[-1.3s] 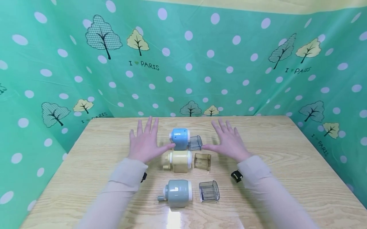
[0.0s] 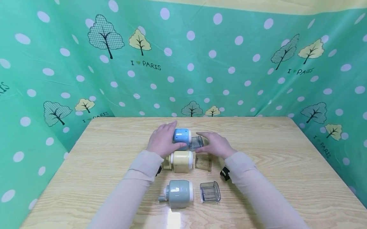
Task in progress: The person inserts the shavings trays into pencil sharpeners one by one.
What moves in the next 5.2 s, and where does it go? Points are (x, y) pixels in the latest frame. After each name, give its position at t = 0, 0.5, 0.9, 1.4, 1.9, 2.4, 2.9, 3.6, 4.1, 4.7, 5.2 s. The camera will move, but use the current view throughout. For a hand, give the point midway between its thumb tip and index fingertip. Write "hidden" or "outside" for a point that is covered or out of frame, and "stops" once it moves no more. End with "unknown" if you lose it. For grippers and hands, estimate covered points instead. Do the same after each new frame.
left hand: (179, 133) (180, 134) (181, 136) (182, 137) (182, 141) stops

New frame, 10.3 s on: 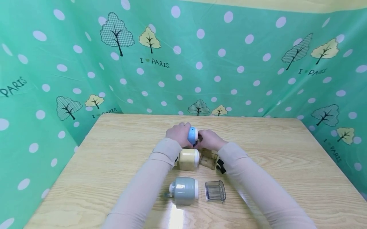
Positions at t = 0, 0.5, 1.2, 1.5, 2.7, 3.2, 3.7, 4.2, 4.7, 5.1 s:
left hand: (190, 139) (191, 135) (195, 135) (195, 136) (197, 152) (197, 154) (194, 159) (192, 160) (193, 161) (192, 164)
right hand: (192, 143) (194, 139) (198, 138) (201, 142) (208, 158) (211, 162) stops

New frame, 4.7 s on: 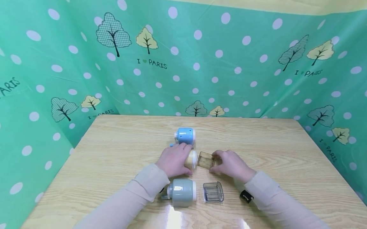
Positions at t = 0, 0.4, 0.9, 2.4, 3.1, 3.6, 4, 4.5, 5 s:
clear amber shavings tray: (206, 160) (207, 160) (206, 161) (202, 165) stops
right hand: (209, 165) (209, 164) (208, 163) (203, 167) stops

